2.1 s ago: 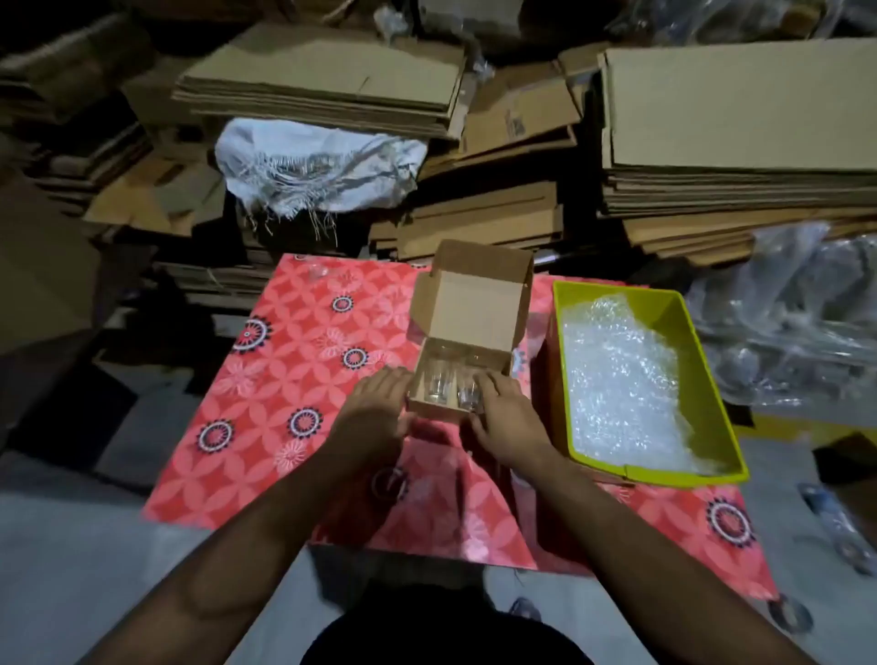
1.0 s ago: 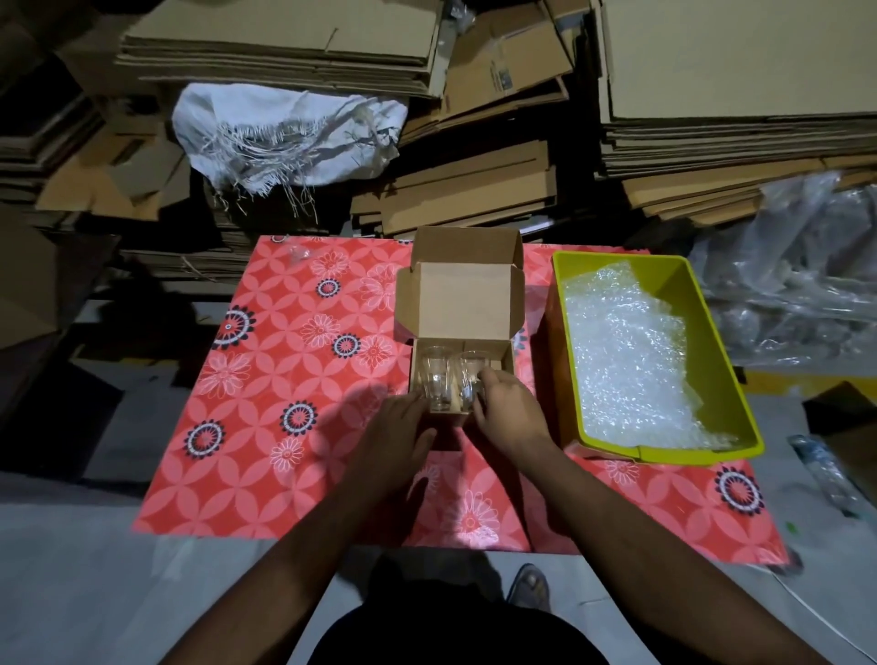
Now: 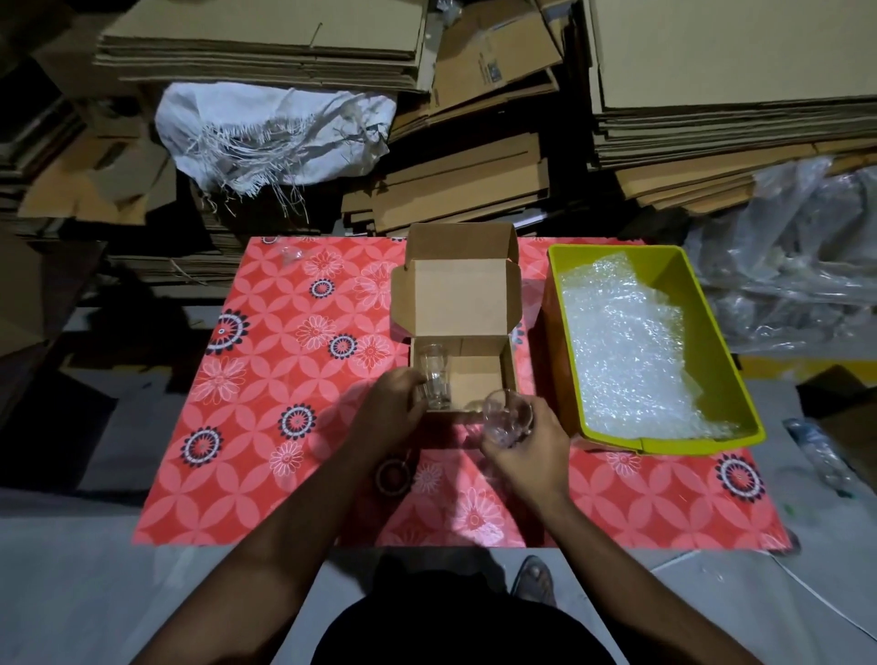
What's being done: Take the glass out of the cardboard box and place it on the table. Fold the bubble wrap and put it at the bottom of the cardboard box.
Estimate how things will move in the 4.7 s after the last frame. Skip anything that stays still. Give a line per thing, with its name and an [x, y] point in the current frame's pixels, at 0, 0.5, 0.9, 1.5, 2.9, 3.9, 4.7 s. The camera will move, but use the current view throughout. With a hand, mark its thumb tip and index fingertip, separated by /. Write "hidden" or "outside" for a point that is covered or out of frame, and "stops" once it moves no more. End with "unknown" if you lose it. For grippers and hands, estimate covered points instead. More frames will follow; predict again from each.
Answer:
small cardboard box with hinged lid: [460, 339] [458, 335] [458, 333] [452, 335] [426, 303] [426, 303] [464, 344]
clear drinking glass: [506, 418] [502, 435] hidden hidden [483, 430] [349, 390] [356, 399]
clear drinking glass: [434, 376] [434, 376] [433, 372] [434, 381] [346, 349] stops
left hand: [420, 397]/[425, 376] [421, 405]/[419, 386] [431, 382]/[425, 351] [436, 372]/[431, 370] [345, 372]/[346, 347] [319, 377]/[319, 359] [503, 445]/[497, 440]
right hand: [479, 438]/[508, 406] [477, 444]/[523, 399] [462, 422]/[473, 400] [473, 427]/[476, 399] [491, 460]/[493, 416] [375, 399]/[373, 360] [526, 391]/[521, 386]

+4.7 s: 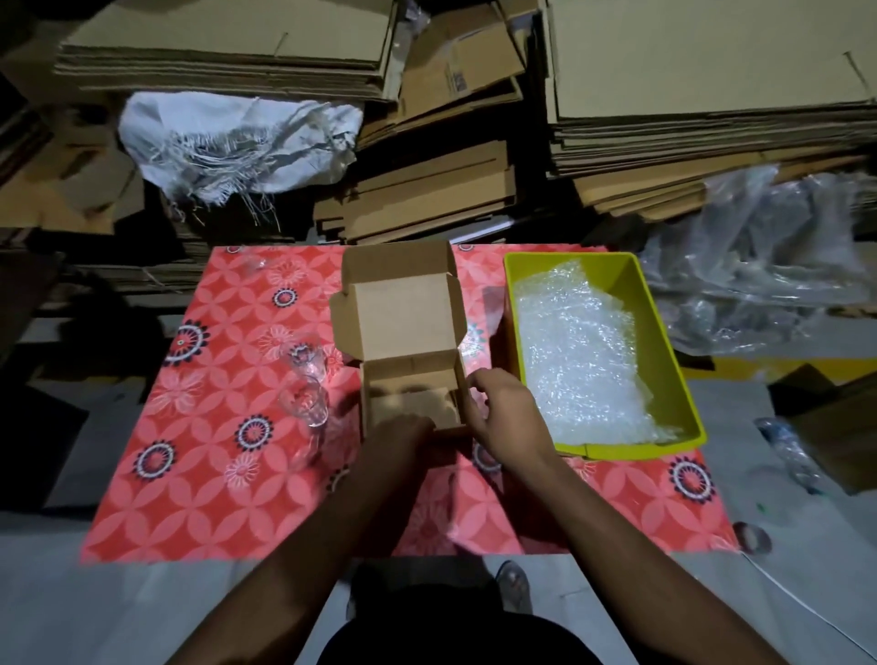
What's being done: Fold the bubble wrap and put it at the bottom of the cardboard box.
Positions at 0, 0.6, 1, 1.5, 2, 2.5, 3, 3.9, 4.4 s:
small cardboard box with hinged lid: [408, 354] [418, 355] [419, 359] [347, 443] stops
bubble wrap sheet: [581, 359] [571, 358] [568, 361] [574, 325] [442, 275] [394, 319] [401, 348] [415, 343] [416, 320]
left hand: [455, 453]/[450, 448] [415, 439]/[425, 421] [413, 434]/[421, 419] [461, 368]/[449, 336] [427, 295]/[427, 276] [353, 229]/[357, 226] [389, 314]/[382, 284] [372, 296]/[371, 274] [352, 272]/[329, 276]
right hand: [474, 399]/[470, 394] [576, 361]/[573, 353] [578, 366]/[591, 366] [540, 314]/[543, 315] [440, 229]/[441, 190] [411, 278]/[404, 271] [423, 306]/[419, 265] [431, 318]/[427, 248] [480, 276]/[452, 274]

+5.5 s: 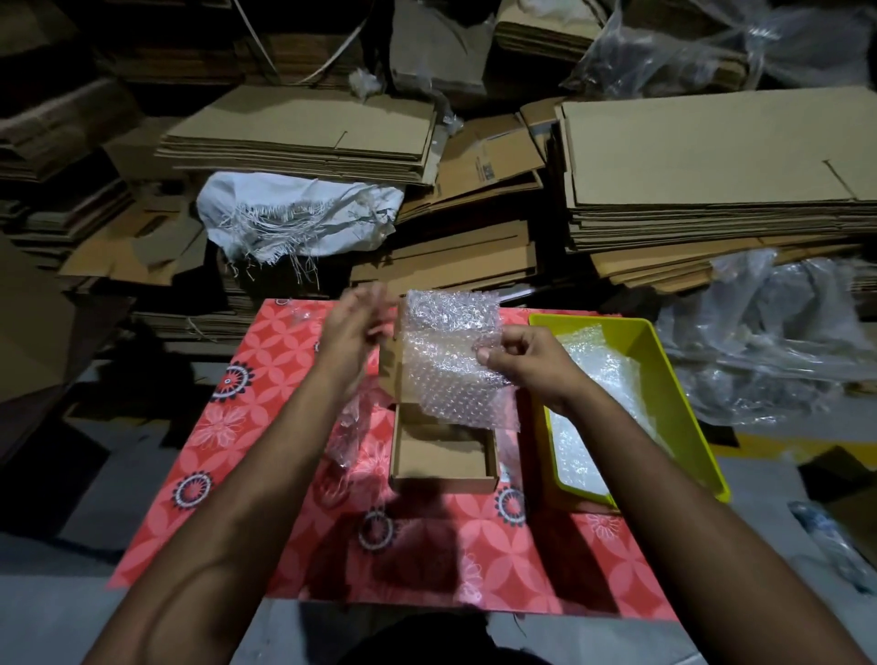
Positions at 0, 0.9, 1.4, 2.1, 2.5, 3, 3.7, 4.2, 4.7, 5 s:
bubble wrap sheet: [454, 357] [431, 373] [438, 434] [442, 439] [438, 444] [440, 443] [442, 448] [444, 446] [443, 443] [454, 441]
left hand: [382, 285]/[387, 294] [390, 351]/[388, 344] [394, 440]/[402, 432] [438, 466]/[419, 459] [441, 458]/[422, 446] [422, 472]/[404, 469] [402, 466]/[394, 463] [406, 455]/[404, 441] [409, 446]/[405, 441] [431, 460]/[425, 440]
right hand: [478, 357]/[483, 361] [473, 401]/[476, 397] [481, 421]/[485, 389] [448, 478]/[452, 450] [440, 479]/[456, 445] [463, 459]/[467, 445] [474, 456]/[476, 437] [480, 450]/[479, 432] [467, 449]/[468, 423] [568, 377]/[573, 377]

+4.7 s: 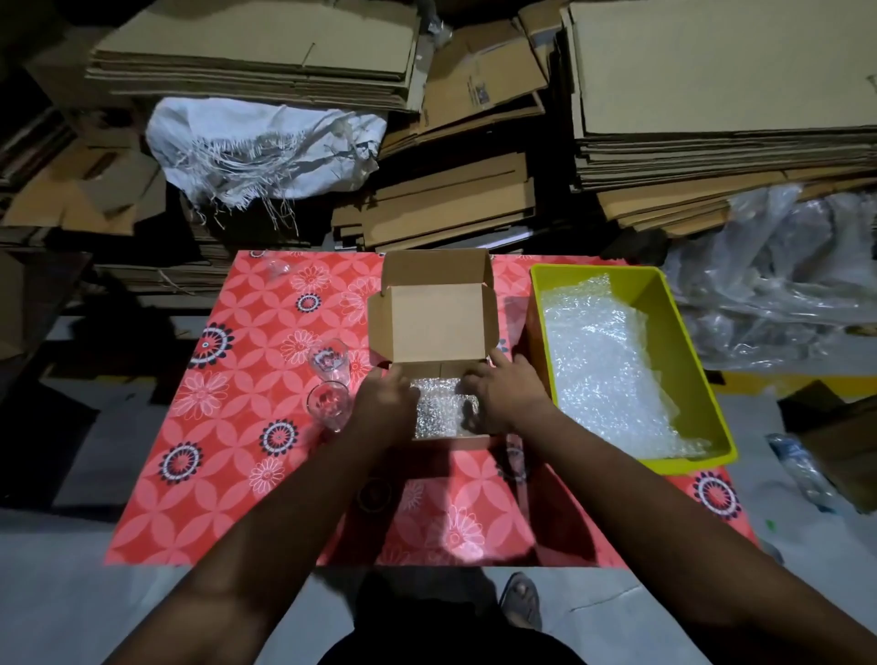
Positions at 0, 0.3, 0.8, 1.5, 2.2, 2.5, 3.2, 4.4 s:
bubble wrap sheet: [441, 407] [452, 407] [468, 406] [447, 415] [447, 415] [447, 415] [447, 415] hidden
bubble wrap sheet: [603, 367] [603, 367] [598, 371] [580, 352] [466, 332] [457, 313] [452, 329] [440, 402]
left hand: [406, 411]/[401, 404] [429, 427]/[422, 406] [466, 415]/[461, 397] [521, 331]/[525, 346] [425, 308]/[429, 320] [418, 313]/[385, 260] [413, 304]/[406, 274] [404, 408]/[405, 393]
right hand: [466, 412]/[467, 384] [575, 338]/[579, 337] [606, 386]/[610, 383] [602, 321]/[601, 319] [558, 275]/[486, 313] [489, 325]/[491, 279] [511, 294]/[504, 284] [486, 405]/[471, 397]

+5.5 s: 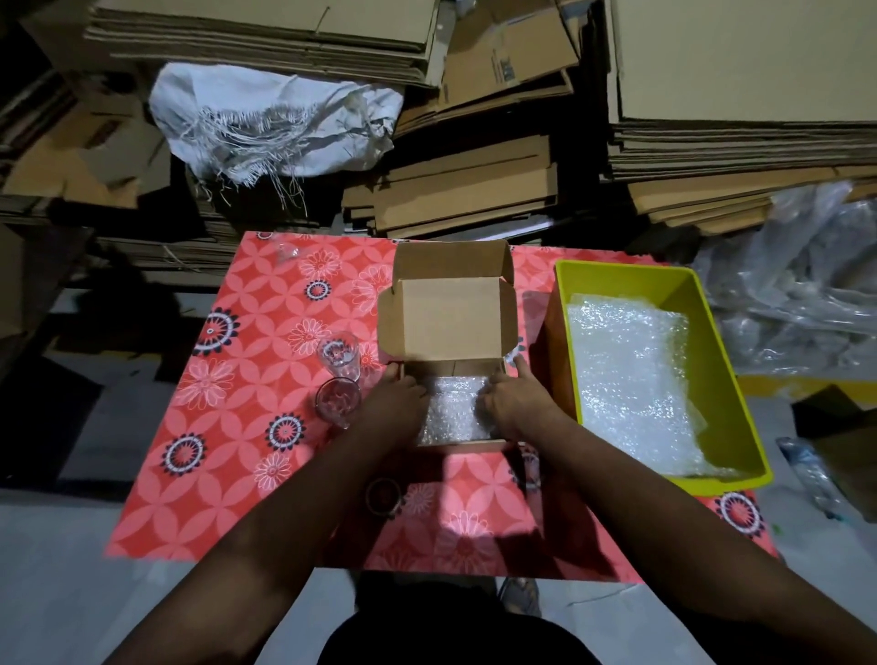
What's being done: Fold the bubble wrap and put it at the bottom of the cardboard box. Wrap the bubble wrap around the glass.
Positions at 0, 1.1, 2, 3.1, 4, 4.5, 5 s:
small cardboard box with hinged lid: [451, 359] [451, 359] [467, 362] [476, 403] stops
bubble wrap sheet: [452, 409] [455, 410] [461, 406] [464, 423] stops
bubble wrap sheet: [630, 384] [630, 384] [661, 374] [582, 320] [470, 362] [482, 329] [479, 337]
left hand: [412, 418]/[412, 410] [393, 441]/[392, 424] [404, 429]/[408, 417] [474, 372]/[476, 353] [432, 308]/[440, 307] [439, 316]/[438, 272] [429, 343]/[447, 349]
right hand: [491, 406]/[490, 402] [493, 417]/[498, 414] [589, 379]/[608, 364] [604, 301]/[618, 309] [511, 343]/[500, 328] [519, 338]/[512, 293] [544, 367]/[526, 306]

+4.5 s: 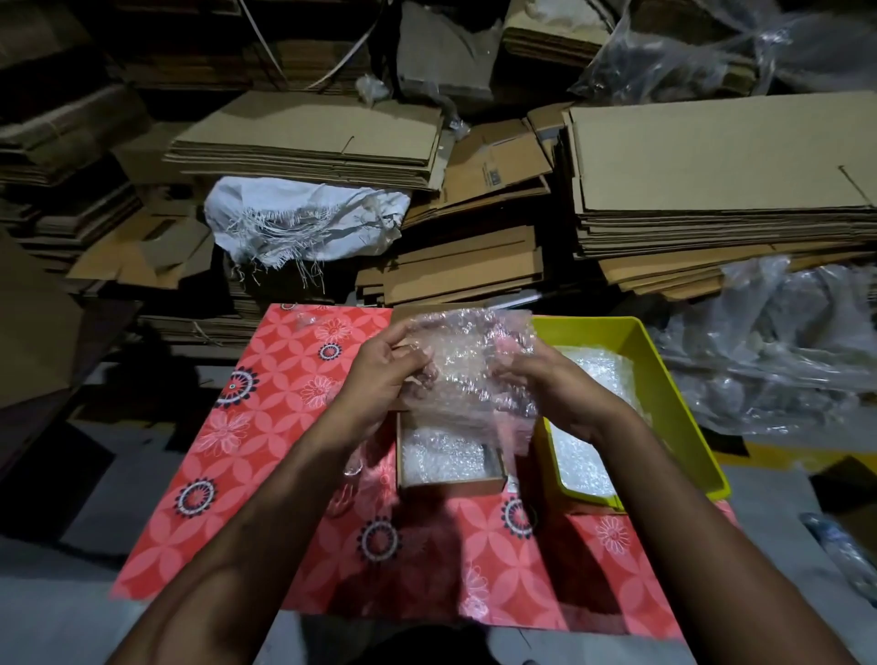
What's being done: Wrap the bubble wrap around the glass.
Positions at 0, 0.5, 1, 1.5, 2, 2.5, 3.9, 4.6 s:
bubble wrap sheet: [466, 367] [465, 374] [450, 371] [479, 350] [449, 416] [474, 401] [569, 373] [618, 444]
bubble wrap sheet: [592, 418] [592, 418] [592, 418] [592, 418] [592, 418] [590, 418] [691, 326] [617, 364]
left hand: [428, 354]/[428, 319] [422, 380]/[435, 381] [425, 368]/[434, 366] [421, 369]/[440, 385] [423, 348]/[440, 343] [447, 354]/[449, 349] [543, 337]/[554, 343] [539, 328]/[563, 357]
right hand: [493, 369]/[487, 334] [514, 391]/[498, 343] [503, 429]/[486, 370] [504, 348]/[498, 327] [541, 431]/[516, 444] [585, 450]/[591, 441] [716, 318]/[724, 302] [628, 336]/[644, 325]

